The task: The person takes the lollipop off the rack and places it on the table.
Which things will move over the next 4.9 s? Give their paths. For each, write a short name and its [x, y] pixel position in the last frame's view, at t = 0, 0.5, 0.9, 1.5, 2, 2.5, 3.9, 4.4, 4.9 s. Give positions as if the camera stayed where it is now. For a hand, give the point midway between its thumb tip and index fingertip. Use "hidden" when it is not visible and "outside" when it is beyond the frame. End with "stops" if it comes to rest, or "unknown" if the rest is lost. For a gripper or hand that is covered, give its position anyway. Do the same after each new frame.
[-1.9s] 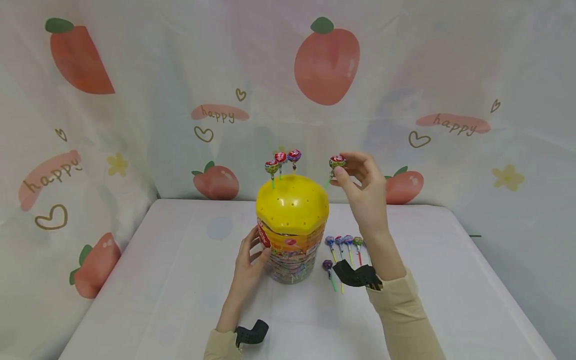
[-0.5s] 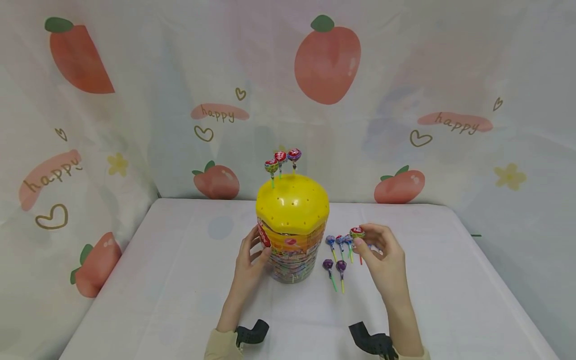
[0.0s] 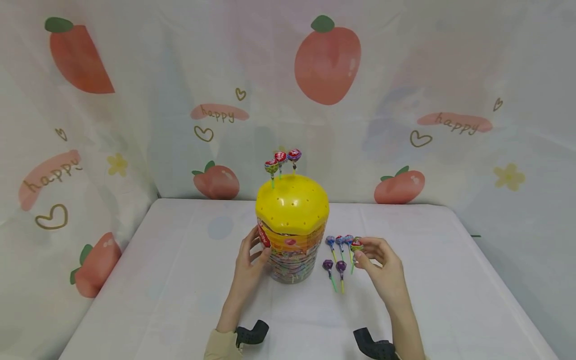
green lollipop with green stick: [356, 247] [355, 259] [355, 264] [352, 268] stops
right hand: [366, 246] [366, 253] [366, 260] [363, 264] [363, 265] [368, 258] [351, 198] [329, 174] [313, 159]

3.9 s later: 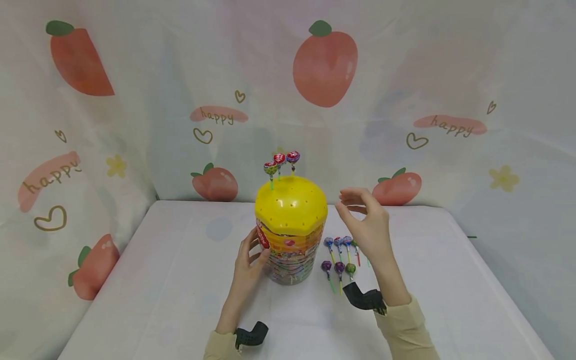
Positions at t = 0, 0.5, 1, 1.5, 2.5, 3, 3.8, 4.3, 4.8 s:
purple lollipop with yellow stick: [292, 159] [292, 159] [292, 159] [293, 158] [308, 153] [333, 165] [349, 210] [353, 229] [357, 241]
right hand: [349, 199] [327, 175] [311, 161] [303, 156] [319, 151] [344, 164] [360, 207] [363, 226] [365, 238]

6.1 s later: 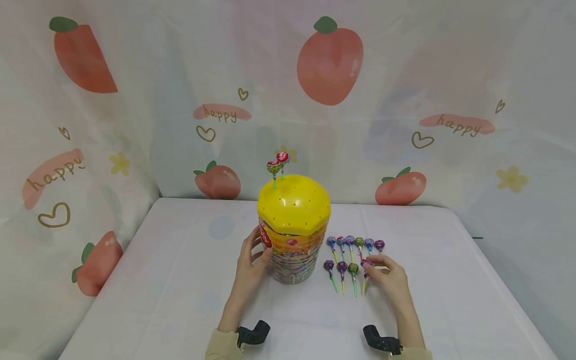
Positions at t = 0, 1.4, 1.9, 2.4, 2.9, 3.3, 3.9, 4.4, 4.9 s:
right hand: [375, 260] [376, 262] [385, 246] [367, 224] [347, 205] [326, 188] [293, 171] [282, 166] [282, 164]

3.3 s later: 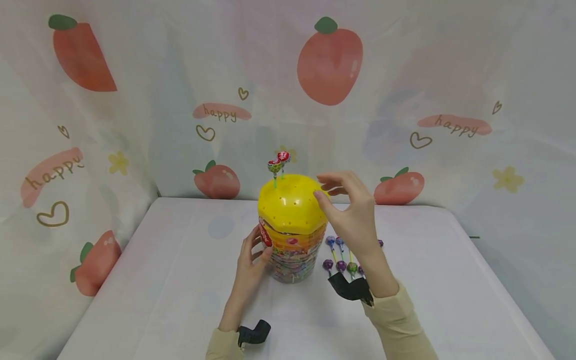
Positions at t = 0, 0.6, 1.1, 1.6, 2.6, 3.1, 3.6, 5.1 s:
green lollipop with green stick: [275, 167] [275, 167] [274, 166] [274, 165] [321, 168] [345, 186] [356, 213] [381, 246]
right hand: [326, 187] [294, 170] [283, 165] [283, 163] [331, 166] [354, 184] [366, 211] [390, 243]

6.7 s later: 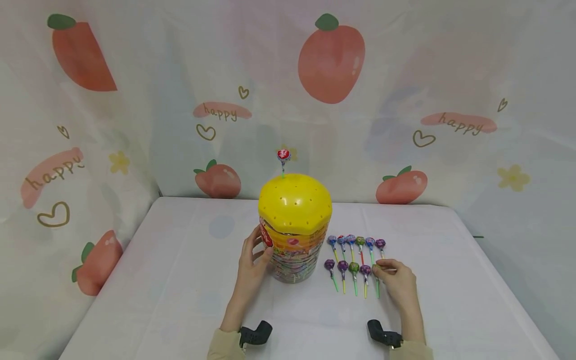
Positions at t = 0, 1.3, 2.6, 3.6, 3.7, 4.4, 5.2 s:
red lollipop with green stick: [284, 156] [284, 156] [284, 156] [284, 156] [284, 156] [284, 156] [305, 151]
right hand: [384, 265] [385, 234] [341, 171] [300, 155] [298, 155] [293, 155] [315, 151]

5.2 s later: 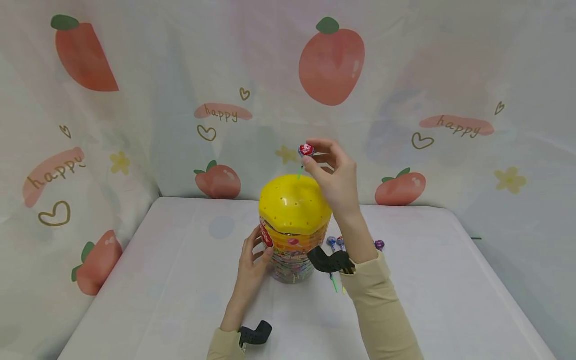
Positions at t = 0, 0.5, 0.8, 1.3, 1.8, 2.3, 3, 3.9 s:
red lollipop with green stick: [306, 152] [326, 169] [339, 184] [349, 212] [363, 235] [377, 248] [389, 265] [386, 272]
right hand: [316, 152] [336, 169] [348, 183] [358, 210] [371, 232] [386, 246] [398, 262] [396, 270]

